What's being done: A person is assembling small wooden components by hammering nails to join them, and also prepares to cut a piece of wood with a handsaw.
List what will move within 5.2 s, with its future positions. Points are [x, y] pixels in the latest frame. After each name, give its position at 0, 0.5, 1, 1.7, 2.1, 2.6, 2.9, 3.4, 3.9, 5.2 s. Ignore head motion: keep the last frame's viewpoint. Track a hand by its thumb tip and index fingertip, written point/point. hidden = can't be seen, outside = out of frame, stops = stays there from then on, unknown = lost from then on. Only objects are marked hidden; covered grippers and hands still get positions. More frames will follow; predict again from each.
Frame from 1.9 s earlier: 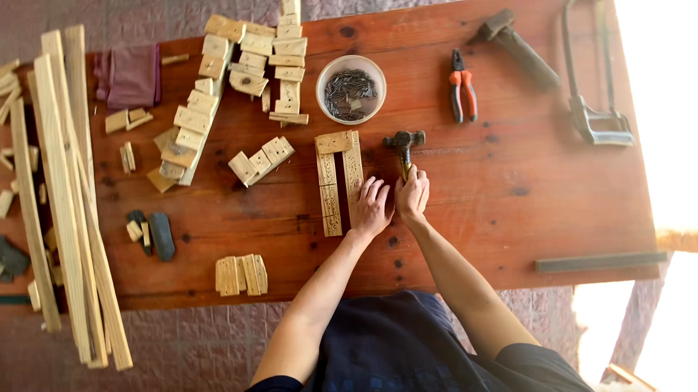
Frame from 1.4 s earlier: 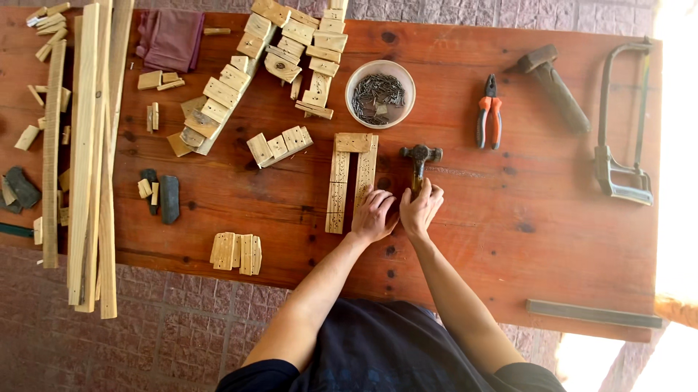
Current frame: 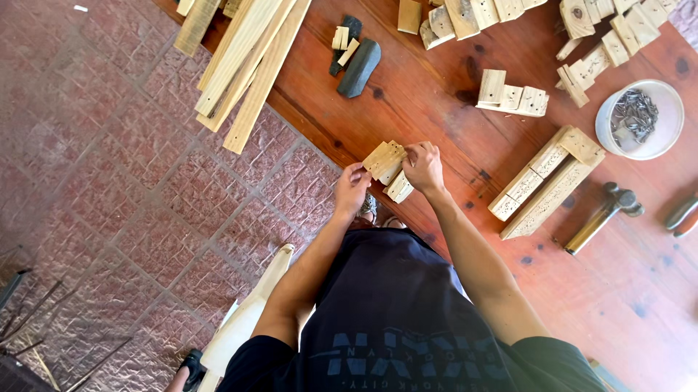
small wooden slat with drilled holes: [384, 159] [458, 153] [528, 193] [562, 167] [565, 167] [583, 168] [592, 169] [589, 167] [588, 172] [574, 167]
left hand: [369, 173]/[361, 163] [433, 152]/[434, 137] [512, 195]/[519, 173] [542, 167]/[550, 150] [546, 167]/[555, 149] [594, 155]/[594, 137] [623, 159]/[620, 133] [612, 157]/[615, 134] [573, 190]/[598, 172] [560, 203]/[583, 179]
right hand: [405, 159]/[405, 148] [473, 174]/[484, 166] [535, 213]/[551, 204] [567, 191]/[582, 181] [570, 189]/[585, 180] [595, 181]/[606, 174] [623, 150]/[632, 141] [621, 124]/[629, 115] [635, 167]/[642, 166] [583, 179]/[588, 175]

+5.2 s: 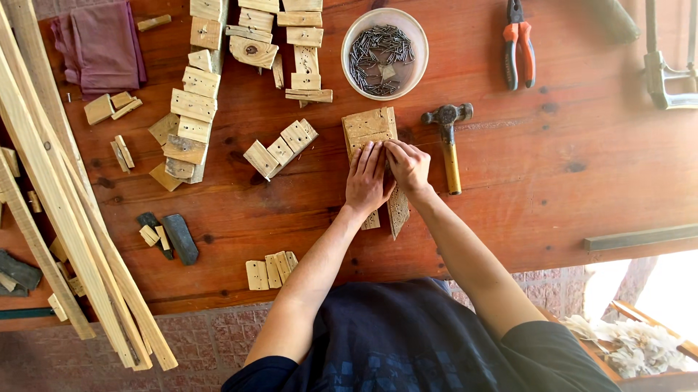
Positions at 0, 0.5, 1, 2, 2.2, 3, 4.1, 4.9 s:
ball-peen hammer with yellow handle: [448, 140] [446, 136] [447, 133] [400, 158] [403, 152] [398, 157] [412, 169] [427, 157]
right hand: [386, 148]/[383, 144] [430, 158]/[444, 145] [435, 154]/[447, 153] [404, 181]/[413, 181] [404, 179]/[412, 180] [403, 181]/[413, 181] [404, 189]/[412, 193] [425, 182]/[438, 165]

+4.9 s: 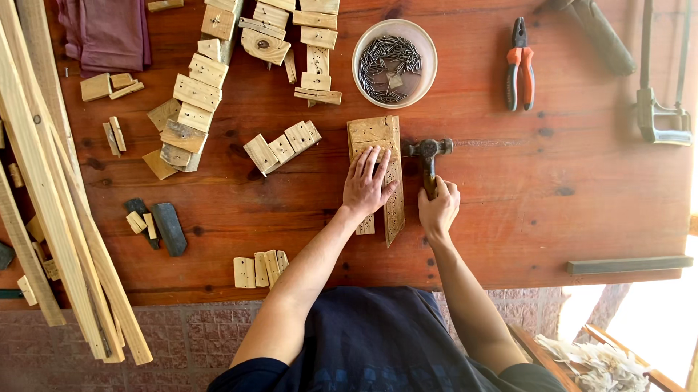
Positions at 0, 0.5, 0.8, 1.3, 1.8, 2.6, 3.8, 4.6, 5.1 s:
small steel nail: hidden hidden hidden hidden hidden [376, 83] [363, 156] [360, 155] hidden
left hand: [399, 183]/[390, 152] [398, 180]/[390, 150] [387, 153]/[384, 134] [363, 112]/[372, 92] [362, 116]/[371, 93] [364, 114]/[370, 93] [366, 168]/[341, 145] [363, 169]/[345, 146] [378, 187]/[374, 168]
right hand: [423, 192]/[437, 178] [398, 154]/[397, 147] [385, 119]/[384, 111] [377, 90]/[369, 86] [383, 91]/[378, 88] [381, 80]/[376, 69] [367, 155]/[364, 151] [361, 158]/[359, 155] [409, 185]/[414, 171]

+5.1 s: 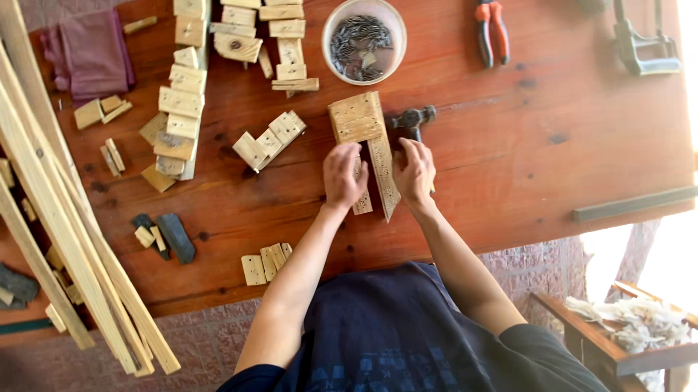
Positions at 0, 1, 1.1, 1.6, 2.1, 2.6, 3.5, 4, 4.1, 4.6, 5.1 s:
ball-peen hammer with yellow handle: [416, 134] [418, 140] [415, 142] [373, 142] [369, 139] [369, 135] [391, 146] [431, 148] [433, 142] [424, 137] [423, 139]
left hand: [366, 160]/[359, 142] [396, 178]/[389, 158] [366, 165]/[361, 156] [345, 137]/[345, 133] [347, 137]/[345, 135] [350, 141]/[338, 128] [350, 144]/[343, 129] [354, 144]/[351, 131] [357, 146]/[351, 132] [406, 186]/[406, 174] [399, 193]/[390, 177]
right hand: [397, 154]/[399, 138] [414, 165]/[423, 161] [408, 165]/[417, 163] [371, 169]/[383, 172] [366, 168]/[378, 168] [364, 164]/[377, 165] [382, 172]/[390, 178] [428, 176]/[429, 171] [430, 172]/[433, 165] [423, 163]/[436, 146] [418, 168]/[431, 154]

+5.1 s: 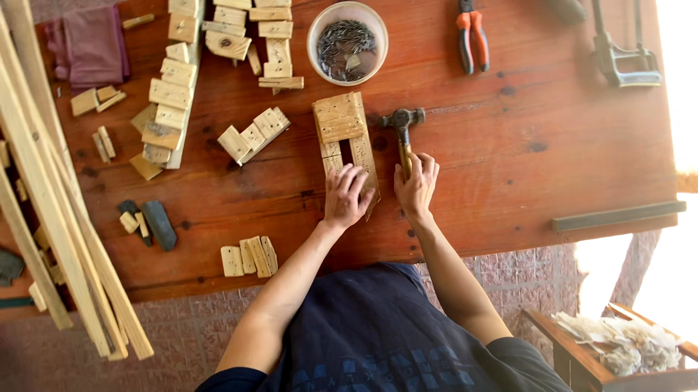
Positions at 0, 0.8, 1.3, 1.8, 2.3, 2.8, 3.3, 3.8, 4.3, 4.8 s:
left hand: [375, 190]/[368, 175] [341, 192]/[327, 184] [313, 216]/[320, 209] [350, 239]/[356, 238] [420, 244]/[425, 240] [502, 250]/[502, 245] [465, 240]/[465, 234] [528, 233]/[528, 228] [548, 222]/[540, 214] [559, 217]/[546, 210]
right hand: [396, 167]/[409, 153] [363, 204]/[377, 173] [373, 224]/[382, 210] [394, 248]/[401, 237] [453, 254]/[457, 246] [518, 261]/[521, 254] [502, 249]/[505, 241] [585, 263]/[588, 261] [680, 245]/[681, 239] [691, 225]/[696, 205]

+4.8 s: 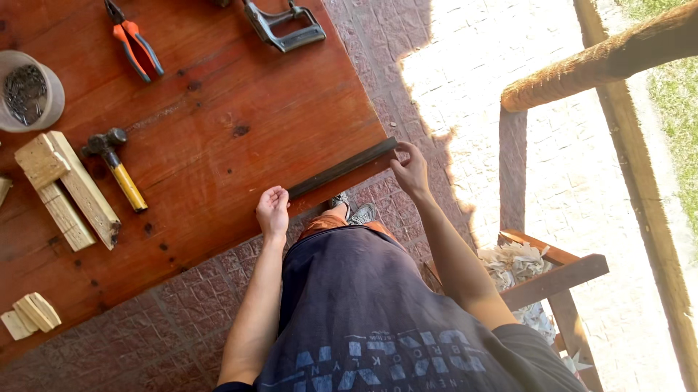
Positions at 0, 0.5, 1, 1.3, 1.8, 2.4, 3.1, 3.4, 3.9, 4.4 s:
metal-framed hacksaw: [281, 22] [281, 22] [281, 22] [281, 22] [281, 22] [281, 22] outside outside outside [443, 74]
left hand: [286, 191]/[280, 187] [277, 175]/[270, 172] [372, 115]/[366, 109] [376, 114]/[362, 108] [374, 113]/[359, 109] [372, 111]/[359, 106] [368, 110]/[359, 109] [370, 112]/[360, 110] [374, 112]/[363, 107] [377, 115]/[365, 106]
right hand: [394, 163]/[396, 142] [403, 152]/[399, 137] [400, 148]/[394, 143] [397, 148]/[393, 144] [399, 134]/[398, 140] [361, 90]/[363, 80] [288, 50]/[281, 39] [296, 34]/[296, 32] [391, 64]/[399, 69] [474, 135]/[484, 156]

